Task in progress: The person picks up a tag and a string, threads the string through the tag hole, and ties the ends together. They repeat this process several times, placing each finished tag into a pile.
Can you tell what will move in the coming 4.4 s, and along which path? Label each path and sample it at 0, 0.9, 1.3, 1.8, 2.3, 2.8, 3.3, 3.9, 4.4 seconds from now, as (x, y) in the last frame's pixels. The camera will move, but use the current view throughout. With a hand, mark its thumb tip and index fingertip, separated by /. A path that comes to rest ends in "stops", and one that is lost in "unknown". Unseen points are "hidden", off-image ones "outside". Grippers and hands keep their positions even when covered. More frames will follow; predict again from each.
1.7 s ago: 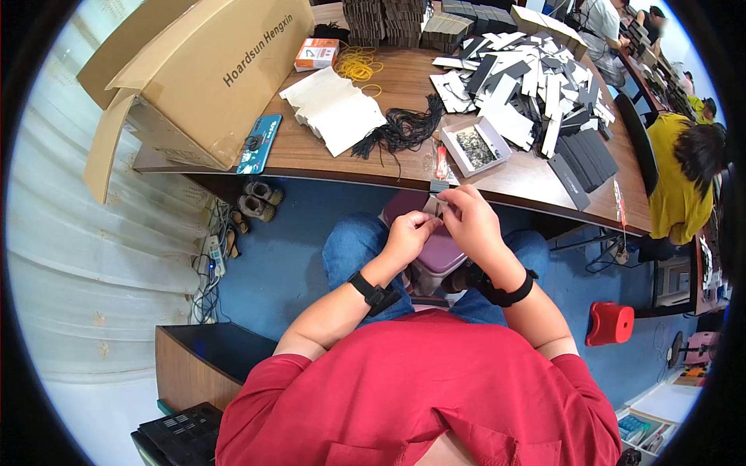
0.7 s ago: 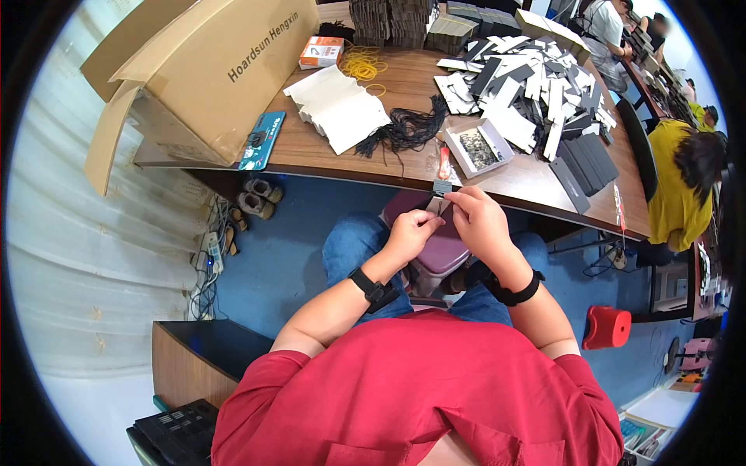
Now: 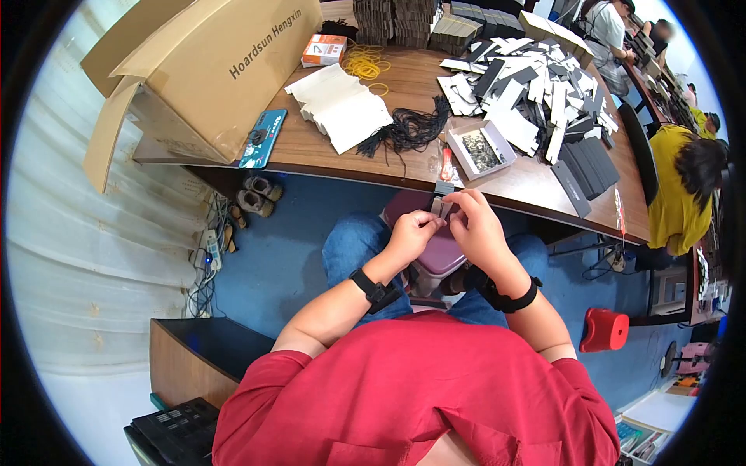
translucent white tag: (439, 207) (440, 208) (435, 207) (428, 232) (425, 231) (424, 250) (425, 246) (418, 273) (442, 263)
black string: (442, 207) (442, 209) (443, 210) (430, 235) (434, 226) (420, 239) (437, 237) (467, 226) (467, 258)
left hand: (439, 224)/(442, 223) (440, 224)/(441, 223) (439, 224)/(441, 224) (428, 237)/(434, 243) (415, 239)/(420, 243) (418, 231)/(424, 233) (421, 237)/(428, 218) (446, 258)/(446, 266) (443, 268)/(437, 271)
right hand: (457, 218)/(450, 201) (455, 210)/(448, 196) (451, 217)/(449, 203) (437, 239)/(439, 233) (457, 204)/(454, 210) (427, 250)/(419, 227) (439, 239)/(435, 236) (478, 208)/(474, 212) (456, 262)/(460, 254)

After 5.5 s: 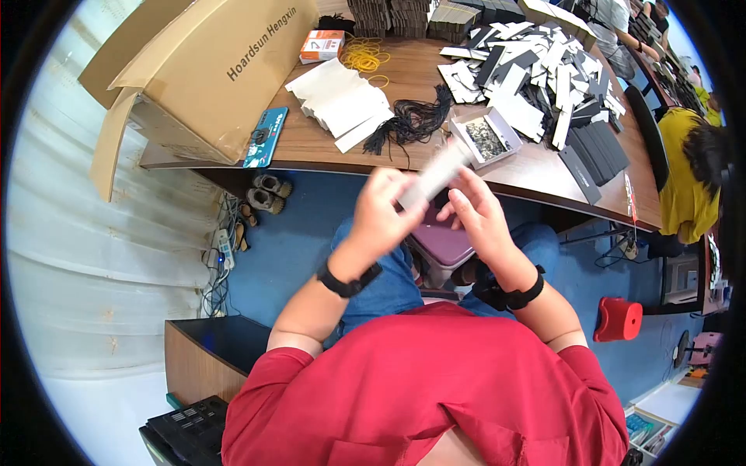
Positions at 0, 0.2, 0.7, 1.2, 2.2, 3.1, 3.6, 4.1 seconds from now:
translucent white tag: (435, 176) (444, 208) (448, 196) stops
black string: hidden hidden (408, 162) (427, 179) (448, 229) (445, 195) (450, 197) (449, 221)
left hand: (420, 205)/(415, 181) (431, 225)/(428, 214) (427, 190)/(422, 186) (422, 187)/(420, 185) (451, 224)/(456, 224) (437, 189)/(442, 192) (444, 196)/(449, 199) (448, 222)/(448, 223)
right hand: (452, 194)/(450, 175) (447, 213)/(449, 217) (446, 233)/(461, 241) (437, 202)/(436, 195) (488, 139)/(493, 138) (465, 190)/(458, 179) (457, 193)/(452, 185) (453, 224)/(453, 222)

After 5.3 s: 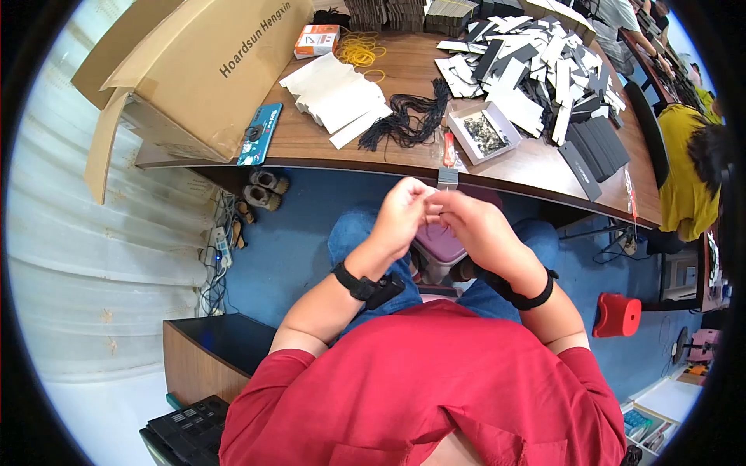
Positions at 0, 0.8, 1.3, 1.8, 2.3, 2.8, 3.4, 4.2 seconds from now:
black string: (429, 210) (450, 211) (450, 209) (450, 207) (454, 205) (442, 212) stops
left hand: (429, 188)/(432, 191) (450, 210)/(449, 211) (445, 210)/(444, 207) (447, 209)/(446, 208) (444, 204)/(443, 208) (445, 215)/(448, 212) (446, 213)/(447, 207) (452, 221)/(454, 217)
right hand: (444, 219)/(432, 194) (458, 211)/(456, 211) (461, 211)/(461, 198) (458, 209)/(457, 200) (468, 208)/(471, 206) (456, 218)/(458, 215) (454, 222)/(455, 217) (456, 218)/(456, 210)

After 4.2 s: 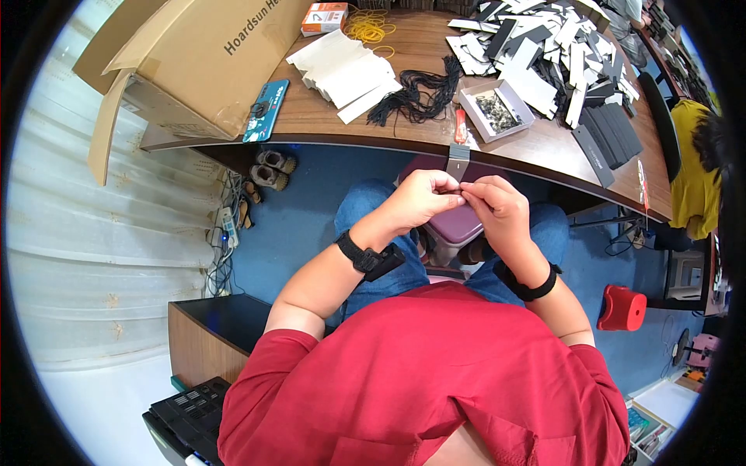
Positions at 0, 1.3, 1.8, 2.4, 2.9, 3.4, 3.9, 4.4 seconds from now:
left hand: (463, 199)/(465, 195) (456, 190)/(455, 189) (459, 182)/(460, 181) (456, 178)/(459, 178) (456, 180)/(456, 179) (460, 180)/(459, 180) (460, 182)/(459, 180) (458, 187)/(456, 187)
right hand: (467, 196)/(467, 187) (471, 188)/(472, 189) (464, 192)/(471, 185) (472, 190)/(478, 186) (479, 197)/(484, 194) (476, 187)/(467, 179) (479, 189)/(471, 199) (477, 194)/(473, 201)

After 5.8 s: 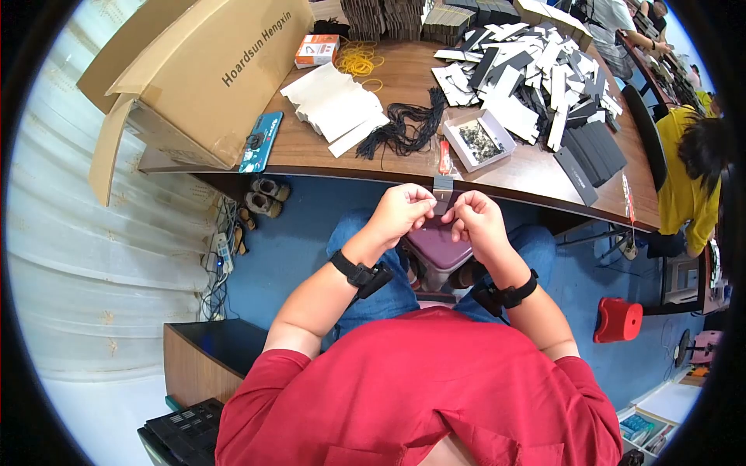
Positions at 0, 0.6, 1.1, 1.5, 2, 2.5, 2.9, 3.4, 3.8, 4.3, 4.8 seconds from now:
translucent white tag: (442, 202) (441, 200) (437, 199) (436, 201) (435, 201) (430, 213) (430, 231) (416, 222) (418, 233) (424, 231) (431, 247)
black string: (438, 213) (446, 205) (442, 203) (442, 202) (441, 203) (434, 219) (436, 222) (429, 215) (424, 220) (434, 231) (472, 214)
left hand: (434, 202)/(434, 202) (440, 210)/(442, 209) (438, 209)/(443, 209) (438, 210)/(443, 212) (438, 210)/(443, 211) (430, 228)/(433, 229) (432, 239)/(434, 243) (408, 226)/(412, 224) (415, 213)/(420, 214) (421, 224)/(428, 213) (440, 238)/(443, 245)
right hand: (456, 202)/(455, 208) (457, 206)/(453, 196) (448, 210)/(447, 192) (449, 208)/(448, 194) (449, 206)/(451, 195) (445, 211)/(445, 207) (440, 208)/(441, 207) (460, 197)/(454, 202) (433, 236)/(421, 211) (439, 226)/(438, 225) (503, 191)/(507, 192)

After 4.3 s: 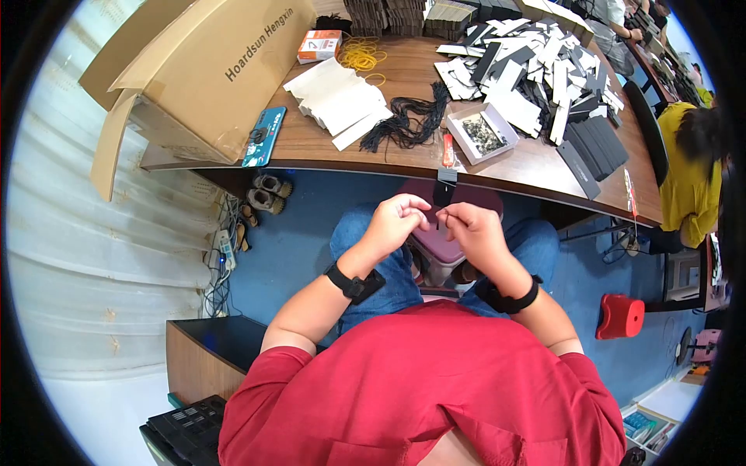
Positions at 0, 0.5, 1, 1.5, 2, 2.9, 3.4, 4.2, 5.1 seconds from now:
translucent white tag: (429, 221) (437, 236) (447, 237) (536, 83) hidden hidden hidden hidden hidden
black string: (438, 223) (476, 206) (476, 234) hidden hidden hidden hidden hidden hidden
translucent white tag: (362, 129) (362, 129) (362, 129) (362, 129) (362, 129) (362, 129) (362, 129) (378, 131) (442, 208)
left hand: (425, 216)/(432, 206) (444, 230)/(447, 237) (446, 239)/(440, 246) (411, 162)/(408, 137) (453, 151)/(461, 145) (481, 203)/(483, 196) (449, 166)/(455, 165) (363, 147)/(362, 142) (437, 194)/(435, 192)
right hand: (443, 218)/(442, 217) (507, 182)/(511, 184) (485, 204)/(479, 208) (557, 102)/(548, 112) (403, 261)/(398, 212) (405, 273)/(398, 240) (402, 268)/(394, 242) (466, 202)/(458, 199) (446, 208)/(446, 209)

